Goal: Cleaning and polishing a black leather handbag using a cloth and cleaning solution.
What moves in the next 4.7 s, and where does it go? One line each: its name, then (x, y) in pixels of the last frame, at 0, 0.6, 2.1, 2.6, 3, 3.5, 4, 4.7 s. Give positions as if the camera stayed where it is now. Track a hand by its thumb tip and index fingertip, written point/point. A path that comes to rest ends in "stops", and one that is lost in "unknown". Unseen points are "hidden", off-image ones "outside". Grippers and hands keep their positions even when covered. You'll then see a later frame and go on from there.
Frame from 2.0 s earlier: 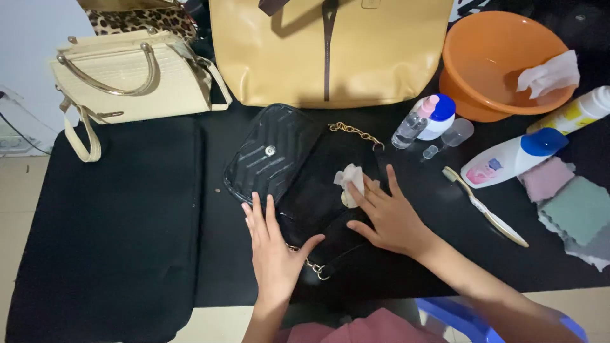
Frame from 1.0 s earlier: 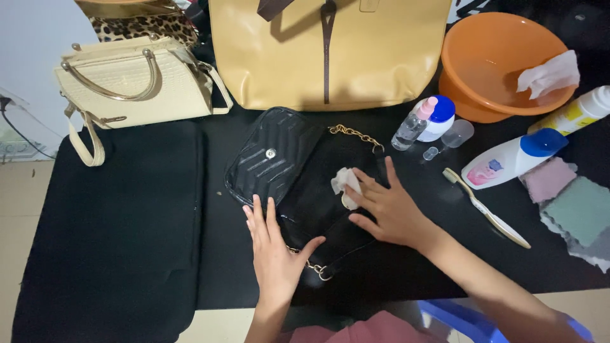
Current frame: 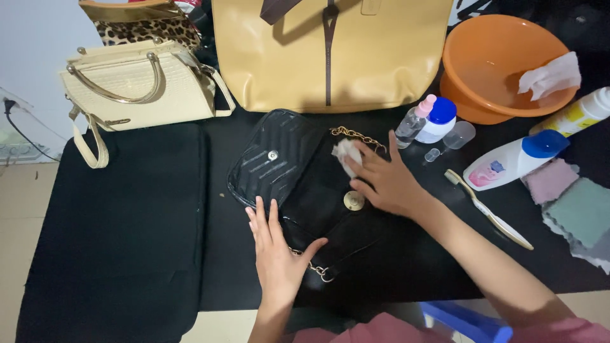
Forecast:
white wipe: (348, 155) (369, 224) (381, 151) (337, 193) (337, 143) (314, 172) (296, 211) (333, 188)
right hand: (353, 183)/(342, 157) (379, 241)/(360, 227) (397, 162)/(397, 142) (337, 234)/(322, 208) (310, 183)/(314, 152) (288, 224)/(292, 188) (303, 260)/(284, 230) (338, 225)/(318, 200)

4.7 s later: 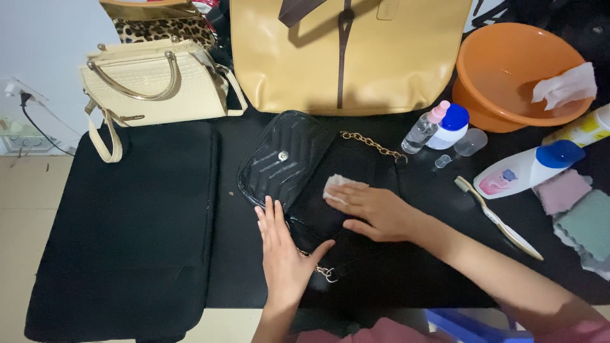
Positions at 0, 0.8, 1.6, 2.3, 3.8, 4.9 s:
white wipe: (341, 190) (316, 214) (331, 211) (440, 218) (444, 224) (444, 224)
green cloth: (587, 223) (587, 223) (587, 223) (587, 223) outside (334, 164)
right hand: (344, 227)/(326, 201) (318, 261)/(299, 230) (339, 250)/(320, 220) (452, 208)/(454, 198) outside (324, 193)/(323, 164)

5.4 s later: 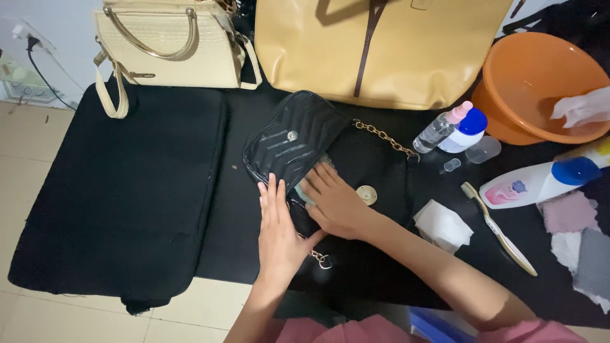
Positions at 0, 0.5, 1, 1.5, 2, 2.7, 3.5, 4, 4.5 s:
green cloth: (314, 181) (307, 199) (328, 213) (384, 185) (305, 196) (320, 209) (325, 203) (334, 190) (362, 160)
left hand: (327, 234)/(281, 181) (325, 237)/(281, 182) (323, 243)/(280, 181) (299, 236)/(299, 221) (262, 218)/(273, 181) (273, 209)/(273, 178) (338, 252)/(327, 232) (332, 247)/(330, 218) (330, 247)/(331, 219)
right hand: (306, 208)/(299, 184) (315, 224)/(289, 211) (345, 241)/(315, 226) (407, 164)/(400, 169) (296, 225)/(287, 198) (327, 242)/(302, 222) (332, 243)/(311, 214) (347, 216)/(326, 196) (376, 184)/(357, 163)

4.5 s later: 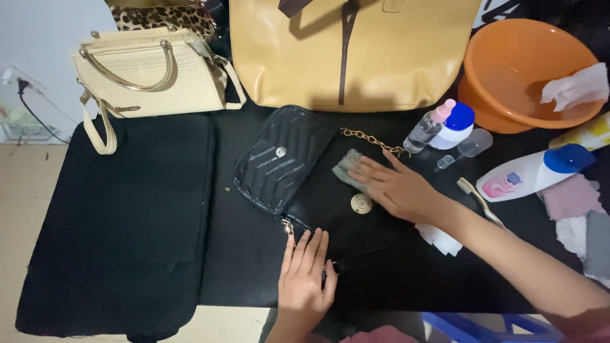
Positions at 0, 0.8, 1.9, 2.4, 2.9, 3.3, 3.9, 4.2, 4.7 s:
green cloth: (353, 170) (311, 191) (348, 156) (368, 199) (365, 174) (342, 146) (368, 168) (371, 181) (299, 217)
left hand: (330, 262)/(327, 233) (330, 260)/(317, 231) (330, 262)/(315, 232) (344, 265)/(328, 229) (343, 263)/(327, 231) (336, 261)/(326, 231) (336, 260)/(327, 231) (330, 261)/(321, 230) (277, 215)/(258, 186)
right hand: (369, 191)/(348, 173) (325, 203)/(303, 192) (358, 176)/(334, 153) (368, 231)/(363, 200) (360, 202)/(359, 175) (345, 161)/(335, 144) (376, 193)/(365, 169) (379, 205)/(368, 180) (297, 245)/(286, 222)

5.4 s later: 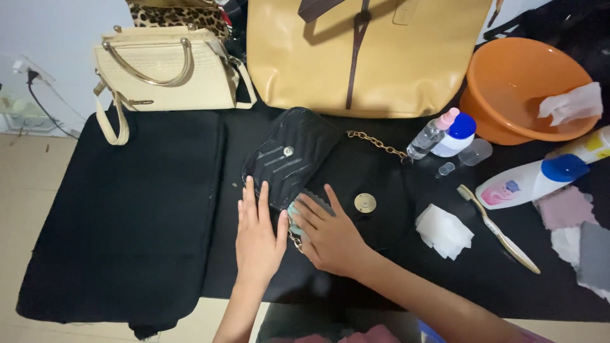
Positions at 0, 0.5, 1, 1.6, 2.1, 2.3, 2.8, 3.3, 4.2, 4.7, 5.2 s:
green cloth: (305, 212) (367, 193) (346, 194) (333, 175) (310, 217) (339, 186) (304, 209) (301, 212) (337, 167) (330, 171) (305, 217)
right hand: (304, 236)/(292, 215) (368, 219)/(361, 191) (349, 222)/(339, 194) (333, 198)/(323, 172) (316, 252)/(300, 223) (347, 215)/(332, 191) (310, 235)/(294, 211) (306, 239)/(293, 218) (346, 192)/(329, 171) (331, 198)/(317, 176) (320, 239)/(295, 227)

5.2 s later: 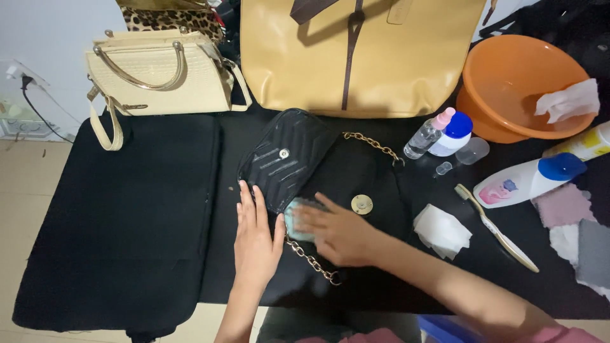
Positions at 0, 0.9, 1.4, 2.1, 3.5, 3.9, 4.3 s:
green cloth: (302, 219) (346, 155) (369, 182) (304, 213) (349, 217) (353, 160) (330, 209)
right hand: (317, 241)/(292, 230) (360, 163)/(339, 159) (382, 197)/(362, 186) (310, 239)/(294, 219) (365, 247)/(345, 222) (349, 186)/(345, 168) (339, 239)/(331, 221)

